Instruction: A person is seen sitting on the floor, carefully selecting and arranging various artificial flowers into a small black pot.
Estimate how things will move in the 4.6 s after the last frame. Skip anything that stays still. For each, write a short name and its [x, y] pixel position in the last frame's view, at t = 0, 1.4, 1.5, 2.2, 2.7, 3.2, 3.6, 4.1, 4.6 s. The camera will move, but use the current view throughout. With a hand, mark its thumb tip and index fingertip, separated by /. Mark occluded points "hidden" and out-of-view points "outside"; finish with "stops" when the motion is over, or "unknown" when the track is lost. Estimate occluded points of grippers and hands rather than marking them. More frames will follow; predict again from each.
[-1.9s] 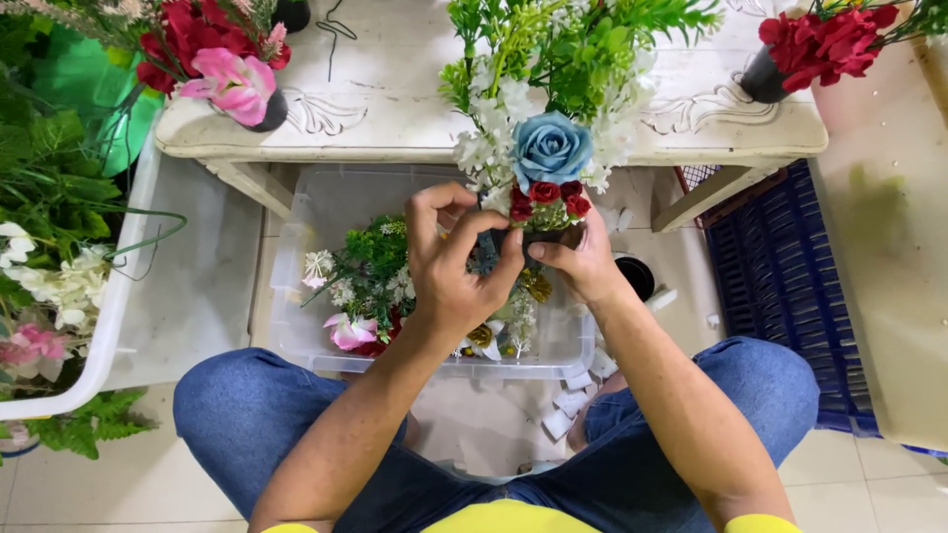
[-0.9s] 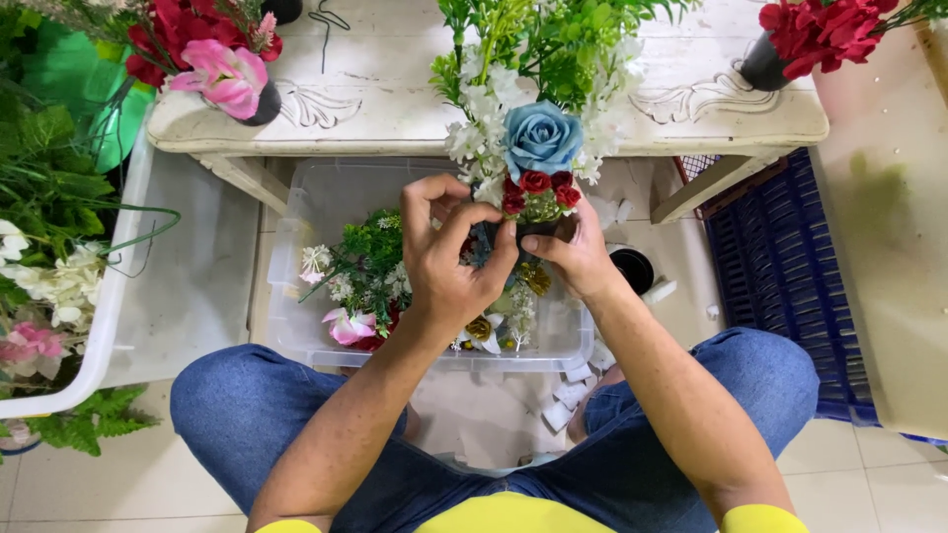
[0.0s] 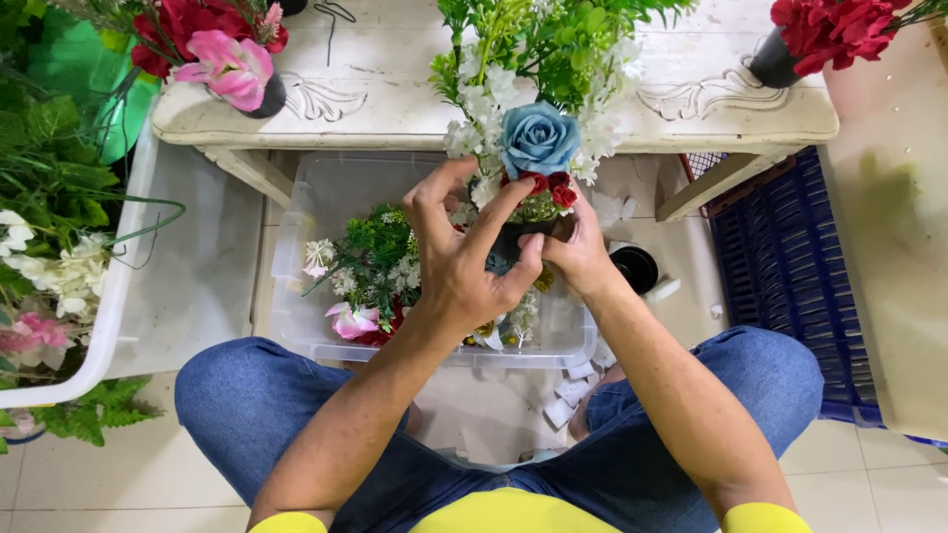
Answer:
black pot with blue rose arrangement: [539, 142] [534, 145] [537, 144] [543, 146] [531, 133] [523, 125] [515, 124] [495, 131] [488, 121]
left hand: [543, 237]/[538, 183] [543, 239]/[539, 190] [544, 238]/[539, 186] [525, 224]/[494, 159] [546, 217]/[479, 142] [505, 217]/[475, 147] [490, 203]/[477, 141] [421, 179]/[485, 167] [436, 186]/[481, 164]
right hand: [522, 239]/[535, 181] [515, 241]/[529, 180] [516, 240]/[531, 179] [515, 244]/[539, 168] [518, 225]/[532, 154] [506, 221]/[524, 153] [509, 238]/[537, 144] [497, 258]/[531, 186] [510, 225]/[540, 166]

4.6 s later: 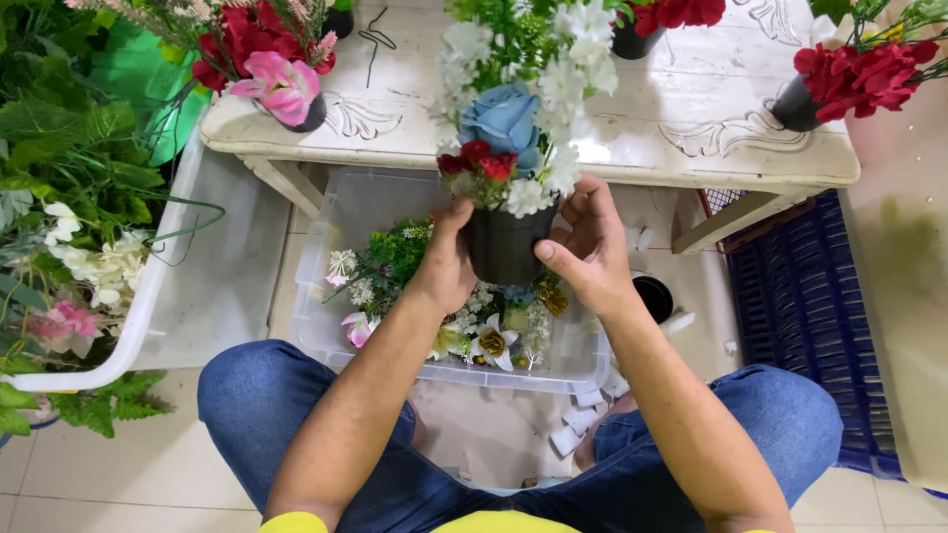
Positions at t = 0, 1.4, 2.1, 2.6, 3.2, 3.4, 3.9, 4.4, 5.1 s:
black pot with blue rose arrangement: [512, 141] [579, 135] [581, 138] [560, 135] [555, 149] [559, 152] [562, 149] [569, 135] [512, 151]
left hand: [459, 199]/[502, 182] [541, 239]/[519, 189] [546, 243]/[519, 190] [545, 244]/[498, 179] [524, 244]/[480, 157] [517, 241]/[498, 167] [531, 231]/[511, 184] [538, 241]/[504, 180] [487, 238]/[500, 190]
right hand: [528, 240]/[560, 185] [602, 233]/[581, 171] [604, 237]/[582, 185] [535, 260]/[569, 176] [540, 262]/[547, 192] [539, 267]/[552, 190] [551, 256]/[561, 174] [539, 241]/[596, 182] [507, 283]/[551, 231]

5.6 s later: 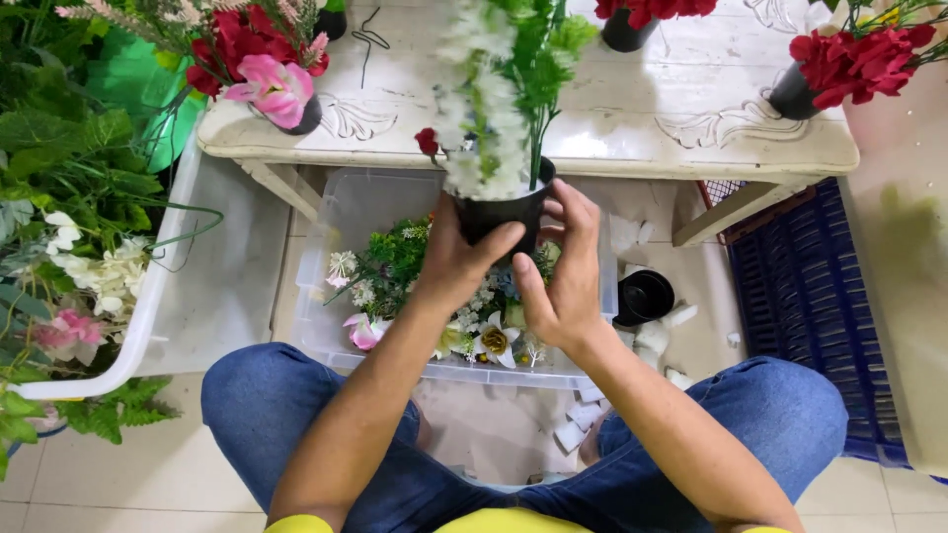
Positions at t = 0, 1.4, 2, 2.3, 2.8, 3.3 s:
black pot with blue rose arrangement: [501, 124] [537, 93] [498, 34] [492, 22] [482, 18] [476, 15]
left hand: [525, 234]/[487, 161] [523, 196]/[463, 123] [479, 134]/[444, 74] [478, 122]/[440, 73] [477, 118]/[428, 68] [474, 121]/[428, 66]
right hand: [521, 252]/[561, 176] [500, 186]/[530, 127] [469, 123]/[506, 77] [463, 118]/[502, 65] [468, 121]/[502, 90] [467, 118]/[497, 93]

